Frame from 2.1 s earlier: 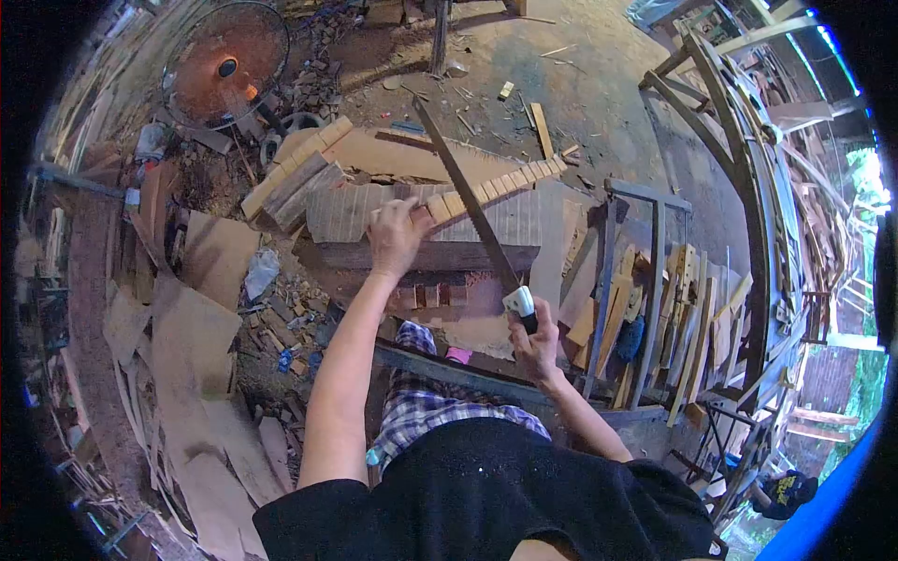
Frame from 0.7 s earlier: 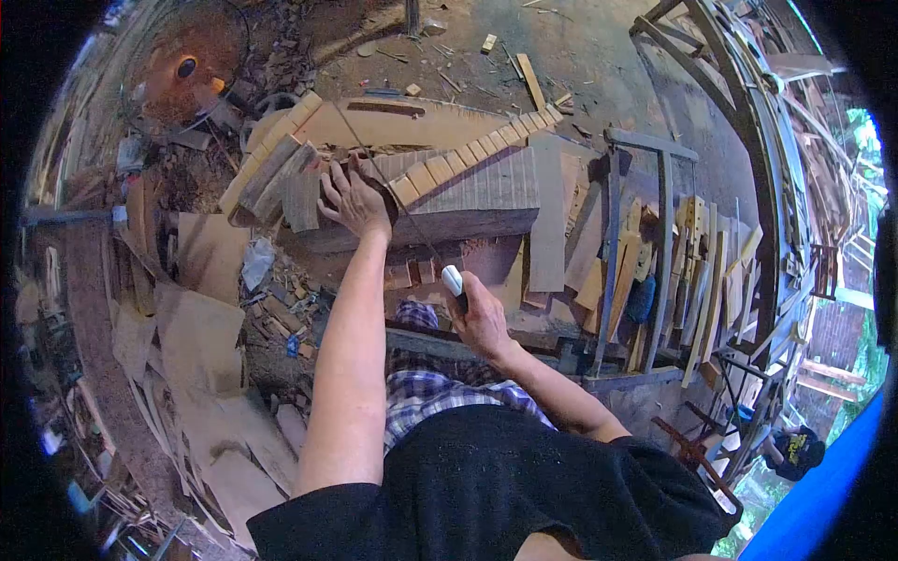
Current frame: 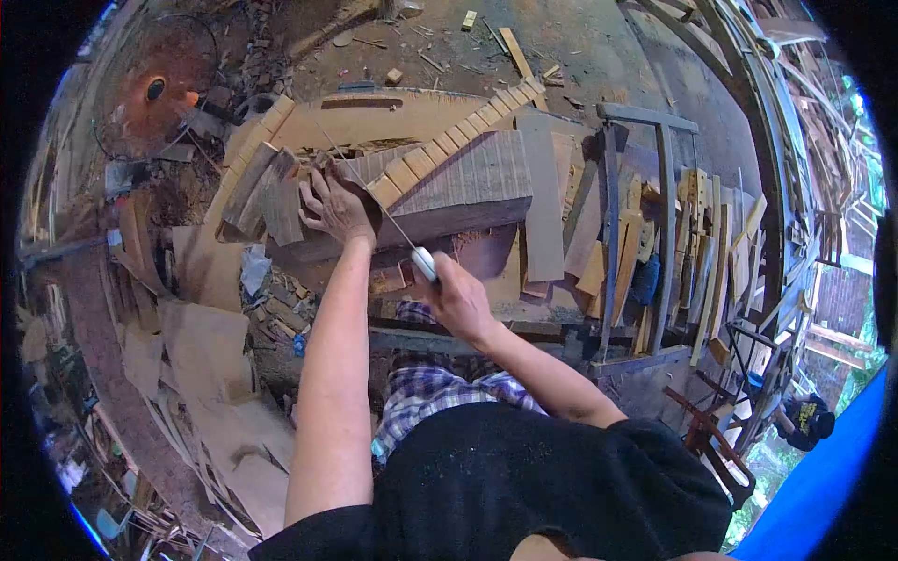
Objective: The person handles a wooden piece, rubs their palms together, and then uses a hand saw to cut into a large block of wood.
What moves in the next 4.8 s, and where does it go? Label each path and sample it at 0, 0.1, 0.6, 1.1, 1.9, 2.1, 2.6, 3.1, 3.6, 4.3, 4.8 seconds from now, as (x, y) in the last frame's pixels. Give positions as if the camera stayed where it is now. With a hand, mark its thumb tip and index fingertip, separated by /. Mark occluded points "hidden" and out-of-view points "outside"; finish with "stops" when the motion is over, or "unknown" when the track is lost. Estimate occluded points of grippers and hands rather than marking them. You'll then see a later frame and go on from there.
hand saw with white and black handle: (376, 202) (399, 227) (390, 218) (376, 204) (364, 184) (388, 211) (376, 195) (357, 172) (356, 172) (376, 193) (356, 172)
long notched wooden piece: (427, 156) (426, 158) (427, 155) (423, 150) (421, 153) (420, 157) (413, 145) (422, 156) (412, 156) stops
left hand: (340, 180)/(326, 160) (339, 180)/(326, 162) (340, 182)/(327, 168) (339, 181)/(326, 165) (331, 179)/(313, 166) (332, 180)/(313, 170) (324, 186)/(299, 175) (322, 185)/(300, 173) (324, 183)/(304, 170) (326, 174)/(304, 165) (333, 180)/(311, 159)
right hand: (425, 283)/(436, 265) (443, 298)/(456, 291) (432, 288)/(446, 279) (423, 276)/(434, 262) (418, 264)/(431, 252) (436, 282)/(453, 276) (423, 262)/(439, 252) (411, 256)/(423, 241) (414, 263)/(424, 244) (439, 271)/(446, 259) (403, 264)/(412, 246)

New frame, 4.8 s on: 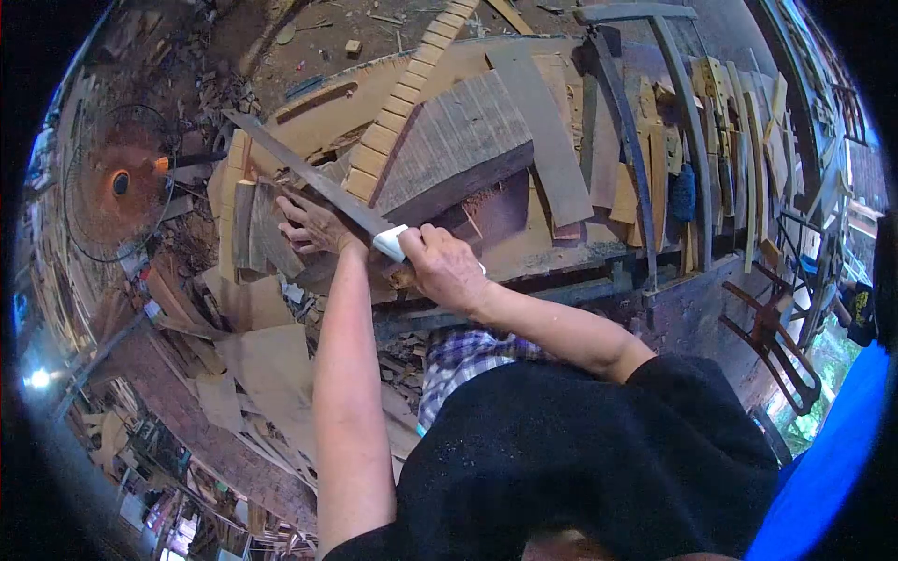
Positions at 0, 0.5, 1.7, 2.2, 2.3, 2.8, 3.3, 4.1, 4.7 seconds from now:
hand saw with white and black handle: (327, 188) (333, 189) (355, 197) (361, 174) (357, 174) (360, 175) (369, 181) (344, 160) (359, 168)
long notched wooden piece: (382, 135) (390, 132) (398, 131) (398, 125) (398, 124) (403, 118) (407, 115) (419, 120) (412, 109)
left hand: (315, 195)/(285, 185) (310, 191)/(281, 196) (314, 190)/(287, 183) (319, 189)/(291, 182) (317, 188)/(290, 181) (317, 182)/(299, 177) (320, 173)/(306, 172) (326, 170)/(324, 167) (324, 167)/(324, 163)
right hand: (412, 261)/(414, 241) (421, 246)/(422, 225) (421, 252)/(424, 228) (462, 243)/(465, 227) (462, 243)/(466, 227) (464, 248)/(474, 232) (464, 250)/(471, 231) (423, 240)/(434, 218) (438, 249)/(448, 227)

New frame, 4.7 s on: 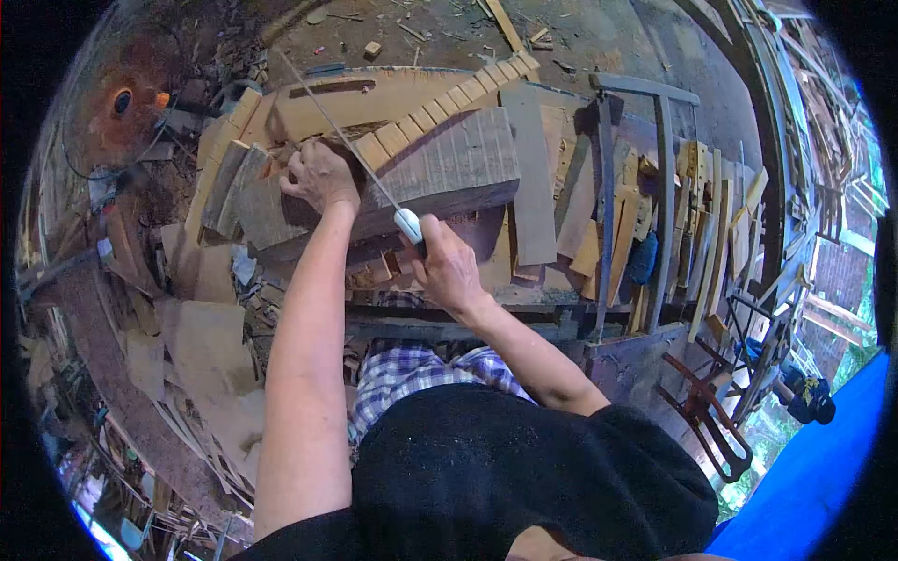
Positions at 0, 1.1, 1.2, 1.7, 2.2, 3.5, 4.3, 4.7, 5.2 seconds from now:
hand saw with white and black handle: (361, 160) (351, 139) (351, 140) (353, 144) (388, 145) (396, 138) (408, 162) (395, 148) (394, 144)
long notched wooden piece: (420, 122) (420, 122) (422, 119) (426, 128) (419, 139) (431, 139) (417, 134) stops
left hand: (323, 151)/(323, 147) (336, 161)/(327, 144) (344, 179)/(331, 156) (354, 188)/(336, 159) (360, 203)/(342, 176) (365, 184)/(360, 140) (363, 144)/(357, 137) (359, 147)/(351, 141) (355, 150)/(347, 134)
right hand: (411, 256)/(426, 237) (403, 247)/(418, 220) (402, 244)/(417, 218) (411, 242)/(426, 220) (453, 256)/(468, 239) (442, 235)/(458, 223) (457, 243)/(473, 231) (462, 240)/(478, 227) (461, 225)/(475, 213)

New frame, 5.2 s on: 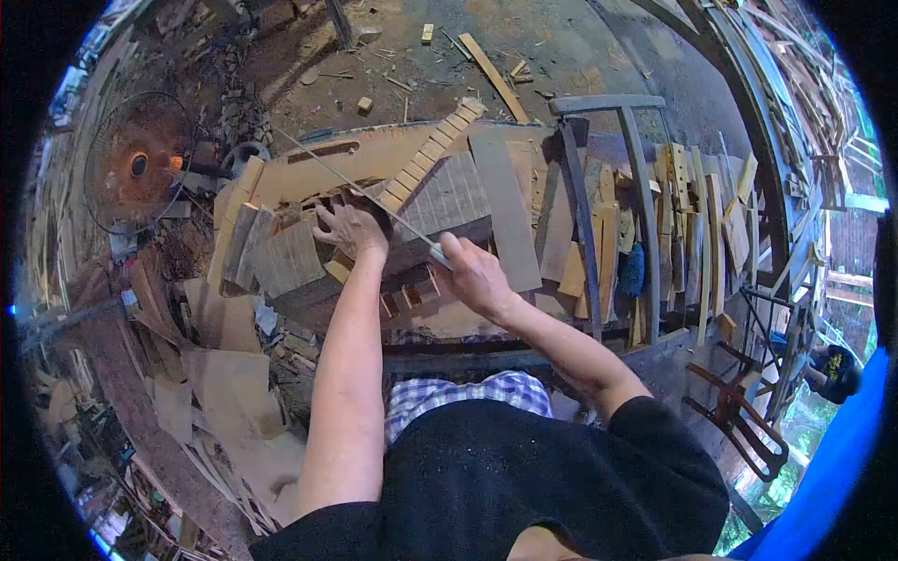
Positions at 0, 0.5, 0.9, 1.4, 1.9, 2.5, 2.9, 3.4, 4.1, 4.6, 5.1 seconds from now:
hand saw with white and black handle: (372, 199) (371, 198) (361, 184) (388, 208) (382, 201) (386, 199) (377, 186) (368, 178) (376, 187) (376, 190) (398, 212)
left hand: (346, 206)/(339, 193) (350, 197)/(340, 193) (354, 195)/(343, 195) (352, 192)/(342, 197) (355, 195)/(347, 198) (351, 194)/(347, 198) (362, 191)/(352, 194) (369, 201)/(356, 194) (350, 193)/(343, 196) stops
right hand: (438, 262)/(448, 251) (437, 262)/(448, 252) (425, 260)/(428, 240) (448, 278)/(452, 259) (448, 275)/(450, 257) (441, 266)/(448, 252) (425, 263)/(435, 244) (418, 262)/(428, 241) (431, 263)/(437, 244) (433, 267)/(438, 249) (452, 290)/(457, 268)

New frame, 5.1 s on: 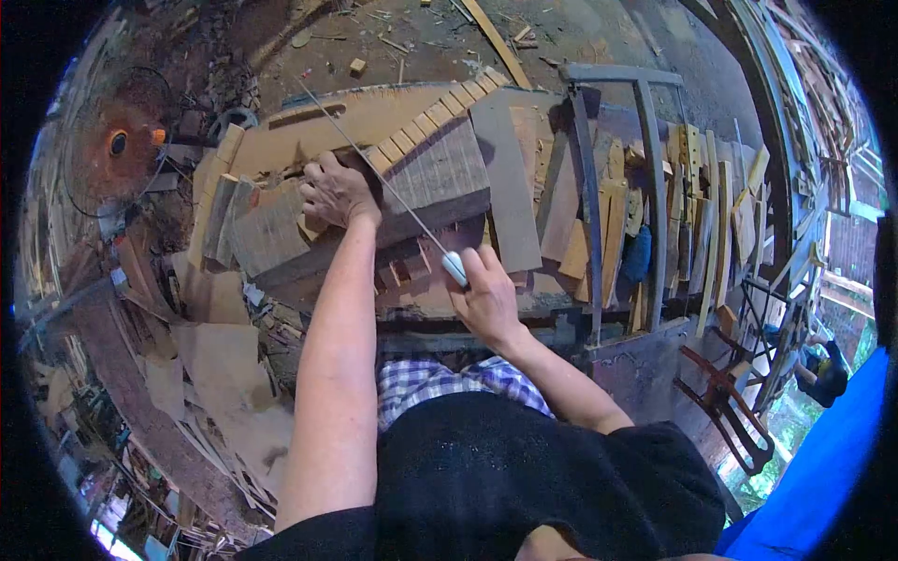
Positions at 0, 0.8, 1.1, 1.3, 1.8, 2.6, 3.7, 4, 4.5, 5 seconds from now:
hand saw with white and black handle: (384, 184) (376, 174) (369, 155) (396, 150) (383, 171) (377, 172) (378, 176) (363, 160) (375, 172) (385, 188)
right hand: (444, 271)/(451, 248) (432, 259)/(444, 246) (421, 231)/(434, 217) (453, 249)/(466, 239) (450, 270)/(461, 253) (434, 265)/(443, 246) (454, 276)/(462, 262) (429, 259)/(446, 249) (438, 273)/(450, 261) (449, 284)/(458, 273)

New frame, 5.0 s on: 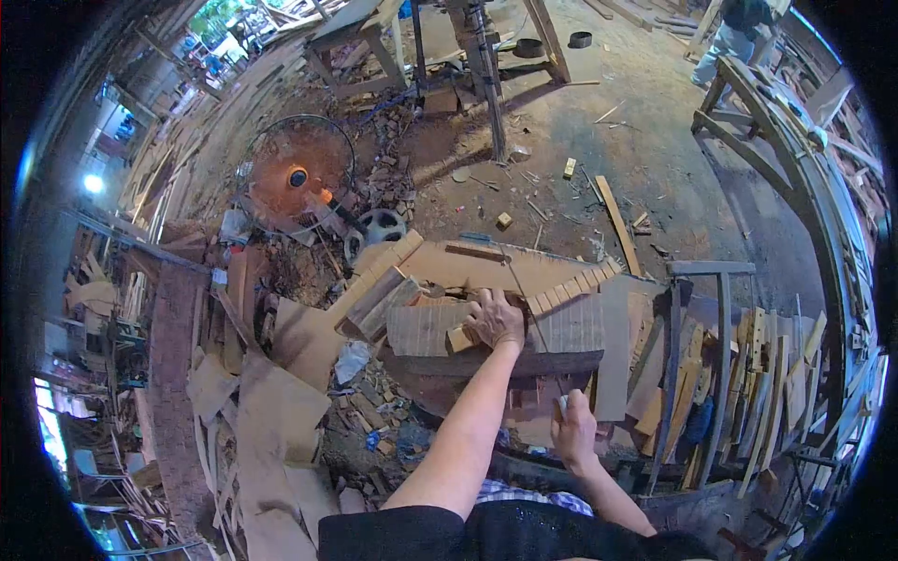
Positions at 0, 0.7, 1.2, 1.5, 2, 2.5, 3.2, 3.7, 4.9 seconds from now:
hand saw with white and black handle: (537, 330) (541, 330) (525, 301) (537, 324) (525, 291) (528, 295) (533, 313) (531, 302) (532, 306)
right hand: (560, 410)/(570, 403) (563, 401)/(573, 393) (549, 377)/(561, 370) (558, 397)/(569, 393) (546, 363)/(559, 361) (551, 384)/(562, 379) (557, 401)/(567, 400) (554, 389)/(566, 387) (549, 394)/(561, 388)

